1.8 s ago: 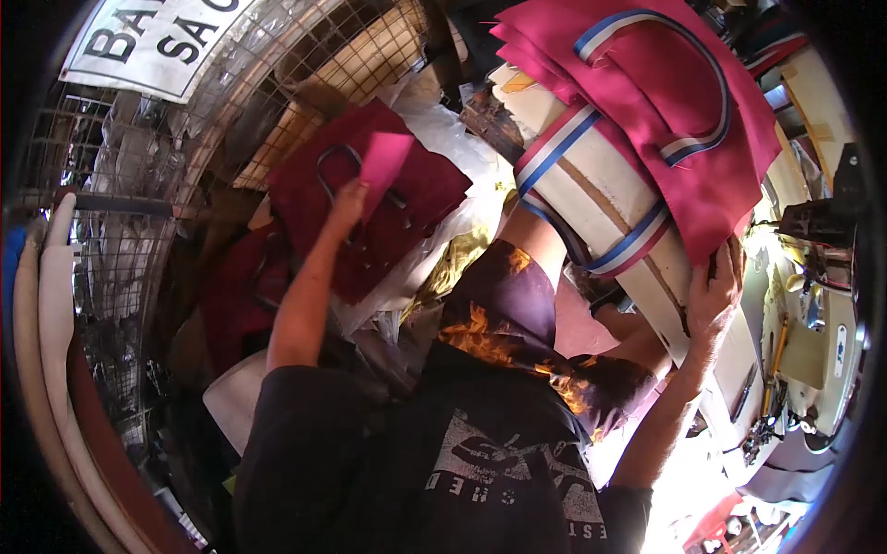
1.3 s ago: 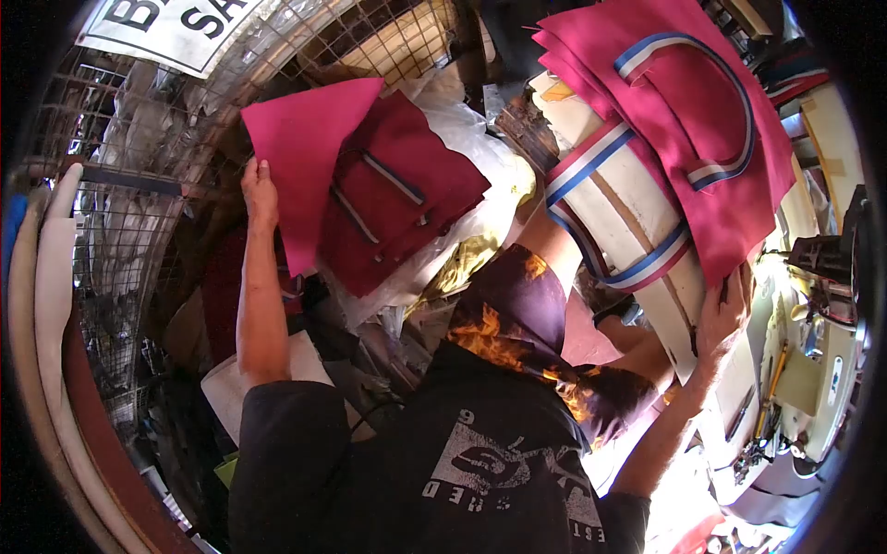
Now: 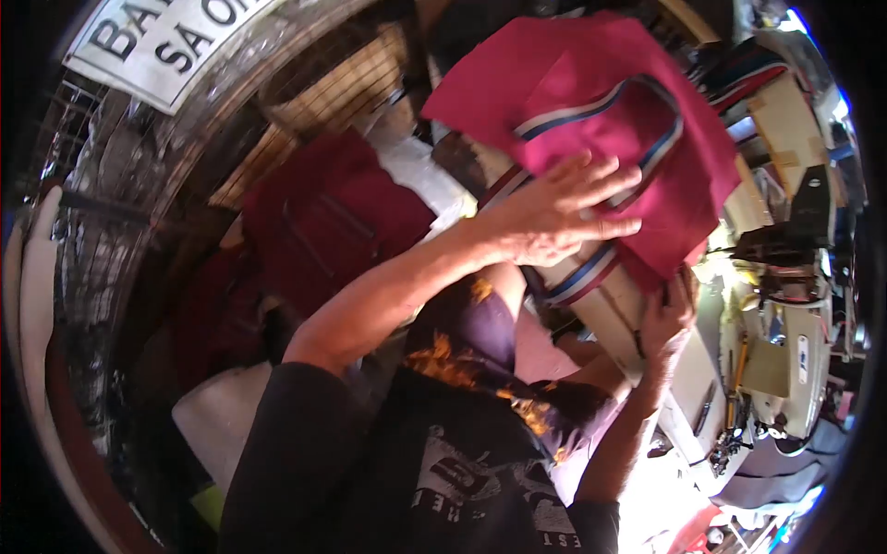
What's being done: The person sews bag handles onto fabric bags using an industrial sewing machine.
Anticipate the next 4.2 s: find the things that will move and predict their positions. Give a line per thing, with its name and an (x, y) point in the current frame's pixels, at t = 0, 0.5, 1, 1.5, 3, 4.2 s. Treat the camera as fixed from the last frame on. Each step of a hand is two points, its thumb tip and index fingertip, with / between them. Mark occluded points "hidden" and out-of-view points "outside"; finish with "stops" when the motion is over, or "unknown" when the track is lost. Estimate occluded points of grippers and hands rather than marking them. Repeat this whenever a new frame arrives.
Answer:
magenta bag panel with striped handle: (333, 215) (333, 215) (328, 215) (314, 24) (611, 131) (611, 131)
magenta bag panel with striped handle: hidden hidden hidden (321, 228) (325, 225) (284, 209)
left hand: (571, 208)/(621, 196) (361, 254)/(350, 225) (352, 244)/(350, 223) outside (360, 267)/(350, 244) (286, 202)/(287, 199)
right hand: (661, 288)/(672, 267) (664, 289)/(674, 263) (668, 288)/(676, 262) (661, 286)/(674, 263) (673, 293)/(682, 279) (684, 290)/(701, 282)

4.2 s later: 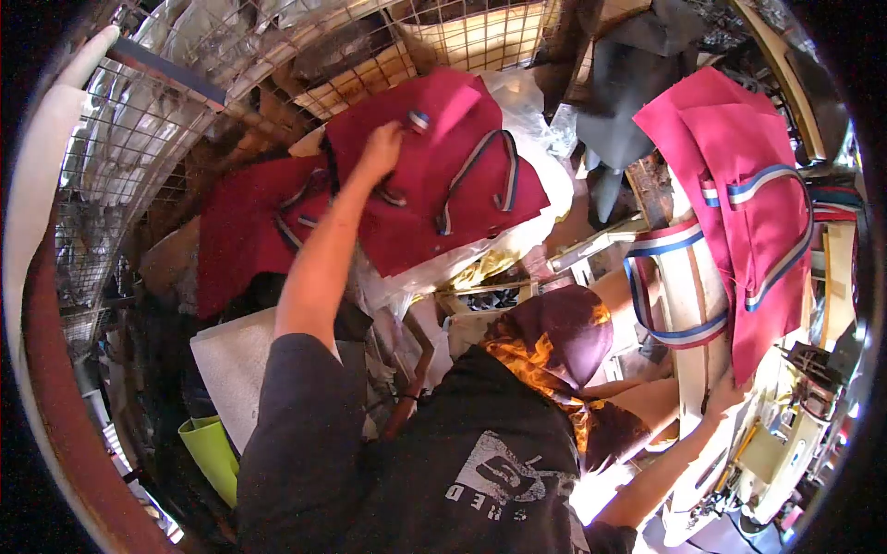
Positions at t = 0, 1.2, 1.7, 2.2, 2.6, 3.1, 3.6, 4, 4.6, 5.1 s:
magenta bag panel with striped handle: (748, 215) (748, 215) (748, 215) (748, 215) (748, 215) (748, 215) (748, 215) (756, 206) (781, 195) (441, 10)
magenta bag panel with striped handle: (402, 138) (259, 235) stops
magenta bag panel with striped handle: (457, 201) (457, 201) (457, 201) (457, 201) (457, 201) (457, 201) (457, 201) (436, 172) (421, 168) (413, 190)
left hand: (402, 131)/(401, 127) (286, 225)/(285, 205) (357, 181)/(356, 175) (448, 215)/(445, 195) (465, 236)/(467, 218) (455, 281)/(461, 270) (408, 234)/(389, 230) (409, 228)/(396, 226) (389, 220)/(379, 214) (384, 219)/(375, 214)
right hand: (736, 364)/(748, 363) (734, 363)/(746, 357) (729, 364)/(744, 357) (725, 360)/(745, 348) (732, 358)/(750, 350) (767, 369)/(775, 359) (733, 279)/(747, 253) (747, 261)/(753, 231) (811, 234)/(812, 212) (560, 134)/(491, 63)

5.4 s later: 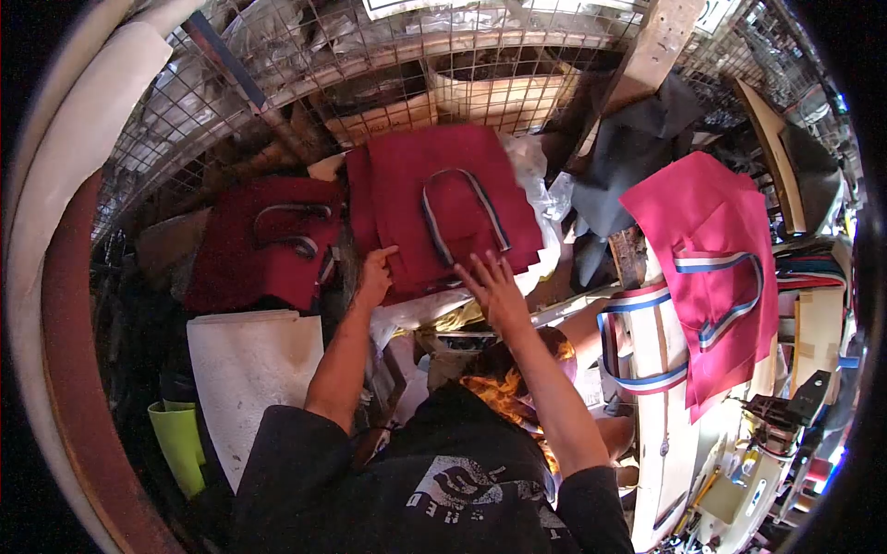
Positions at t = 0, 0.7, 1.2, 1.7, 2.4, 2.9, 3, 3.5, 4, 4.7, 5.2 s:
magenta bag panel with striped handle: (707, 249) (707, 249) (707, 249) (707, 249) (707, 249) (707, 249) (707, 249) (709, 252) (713, 254) (575, 143) (453, 243)
magenta bag panel with striped handle: (450, 205) (452, 209) (445, 207) (326, 135) (258, 241) stops
magenta bag panel with striped handle: (381, 249) (420, 237) (439, 232) (320, 151) hidden hidden hidden hidden hidden hidden hidden
magenta bag panel with striped handle: hidden hidden (431, 215) (431, 215) (431, 215) (431, 215) (431, 215) (431, 215) (436, 215) (419, 259) (414, 186)
left hand: (383, 250)/(392, 244) (432, 227)/(434, 234) (413, 205)/(412, 202) (237, 112)/(238, 103) (234, 217)/(231, 201) (403, 261)/(396, 247) (387, 270)/(377, 259) (377, 275)/(365, 271) (375, 241)/(373, 226) (379, 217)/(403, 218) (415, 261)/(418, 260)
right hand: (485, 291)/(465, 261) (483, 322)/(485, 284) (521, 302)/(515, 272) (438, 234)/(418, 192) (558, 386)/(565, 365) (687, 333)/(705, 311) (682, 317)/(700, 294) (681, 302)/(683, 287) (699, 287)/(707, 256) (571, 252)/(563, 193) (465, 328)/(447, 288)

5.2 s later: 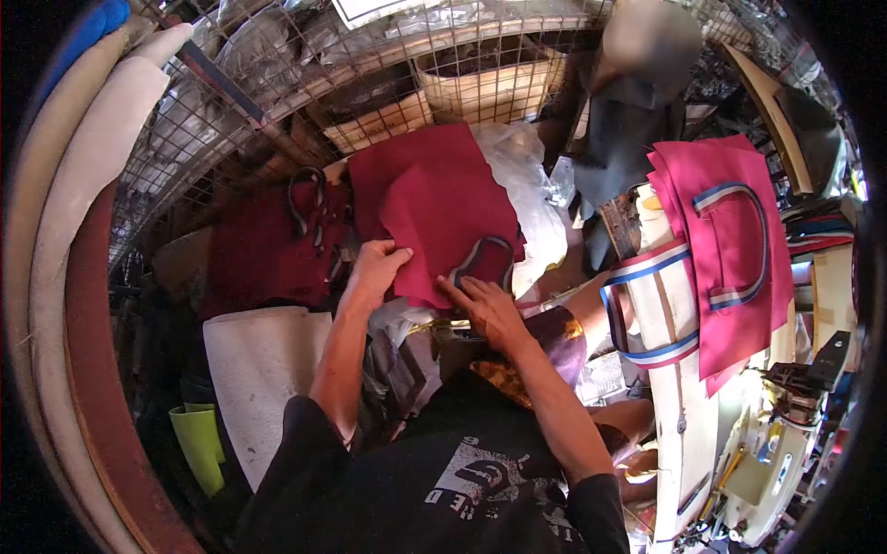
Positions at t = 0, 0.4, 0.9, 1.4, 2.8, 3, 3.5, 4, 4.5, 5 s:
magenta bag panel with striped handle: (446, 229) (446, 248) (479, 273) (471, 230) (301, 234) stops
magenta bag panel with striped handle: (409, 180) (389, 192) (414, 188) (443, 220) hidden hidden hidden hidden hidden hidden
magenta bag panel with striped handle: hidden hidden hidden hidden (448, 200) (448, 200) (448, 200) (448, 200) (448, 195) (586, 137)
magenta bag panel with striped handle: (735, 249) (735, 249) (735, 249) (735, 249) (735, 249) (735, 249) (735, 243) (729, 239) (739, 240) (729, 183)
left hand: (411, 249)/(416, 248) (420, 237)/(429, 229) (454, 208)/(462, 223) (406, 132)/(413, 135) (650, 225)/(655, 219) (649, 227)/(656, 222) (415, 236)/(413, 232) (405, 287)/(395, 276) (398, 240)/(383, 229) (755, 169)/(704, 147)
right hand: (466, 311)/(444, 272) (495, 304)/(476, 264) (514, 324)/(490, 287) (537, 282)/(508, 236) (702, 307)/(719, 285) (704, 303)/(713, 280) (719, 294)/(726, 289) (695, 226)/(706, 198) (714, 217)/(720, 191) (715, 252)/(728, 194)

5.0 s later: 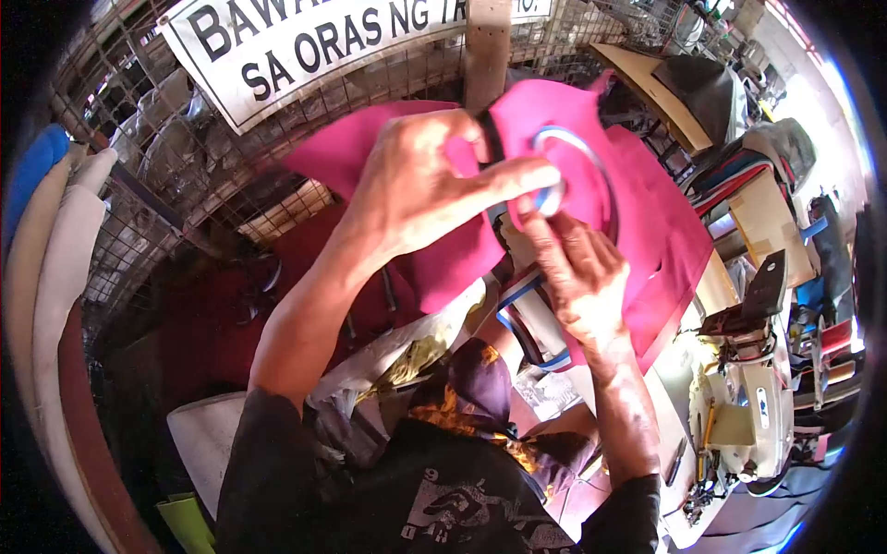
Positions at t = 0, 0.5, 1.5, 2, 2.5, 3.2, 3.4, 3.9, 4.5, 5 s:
magenta bag panel with striped handle: (395, 201) (419, 296) (326, 349) (294, 257) (396, 341) (172, 292) hidden hidden hidden hidden
magenta bag panel with striped handle: (575, 180) (489, 201) (345, 264) (317, 232) (430, 290) (192, 271) (204, 337) stops
magenta bag panel with striped handle: (371, 307) (371, 307) (371, 307) (371, 307) (371, 307) (371, 307) (371, 307) (371, 307) (371, 307) (316, 267)
left hand: (524, 169)/(480, 172) (451, 102)/(430, 138) (286, 204)/(295, 217) (271, 231)/(278, 226) (324, 315)/(322, 249) (111, 336)/(111, 304) (148, 407)/(146, 393) (291, 286)/(294, 268) (323, 341)/(298, 340) (318, 337)/(302, 339)
right hand: (550, 250)/(526, 199) (491, 314)/(488, 267) (412, 345)/(406, 335) (349, 275)/(335, 235) (435, 309)/(372, 264) (261, 301)/(236, 285) (310, 362)/(285, 343) (544, 298)/(545, 283) (555, 234)/(562, 213) (557, 216)/(565, 211)

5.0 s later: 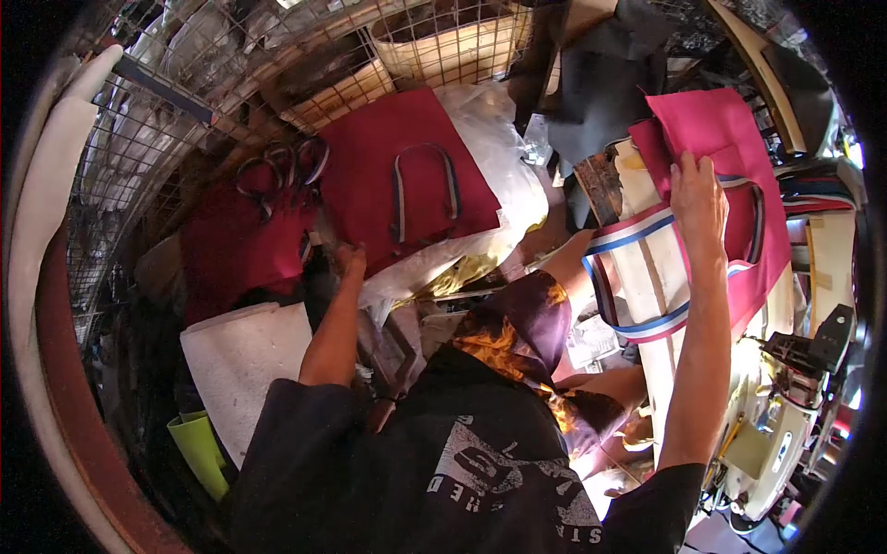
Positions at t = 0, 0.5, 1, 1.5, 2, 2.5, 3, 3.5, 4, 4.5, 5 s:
magenta bag panel with striped handle: (405, 177) (398, 156) (423, 263) (430, 236) (582, 272) (654, 307) (710, 272) (514, 105) (350, 96) hidden hidden
magenta bag panel with striped handle: (728, 194) (775, 191) (501, 215) (451, 259) (608, 217) (639, 214) (728, 160) (541, 83) (380, 81) (244, 238) (244, 238)
left hand: (362, 238)/(343, 239) (334, 110)/(339, 95) (415, 193)/(412, 205) (433, 190)/(434, 190) (455, 186)/(462, 99) (410, 133)/(418, 132) (550, 257)/(538, 197) (266, 7)/outside (192, 90)/(205, 73) (174, 283)/(174, 269) (368, 238)/(354, 228)
right hand: (676, 167)/(685, 164) (798, 147)/(802, 129) (465, 273)/(441, 213) (492, 281)/(503, 214) (704, 356)/(703, 308) (794, 393)/(811, 339) unknown

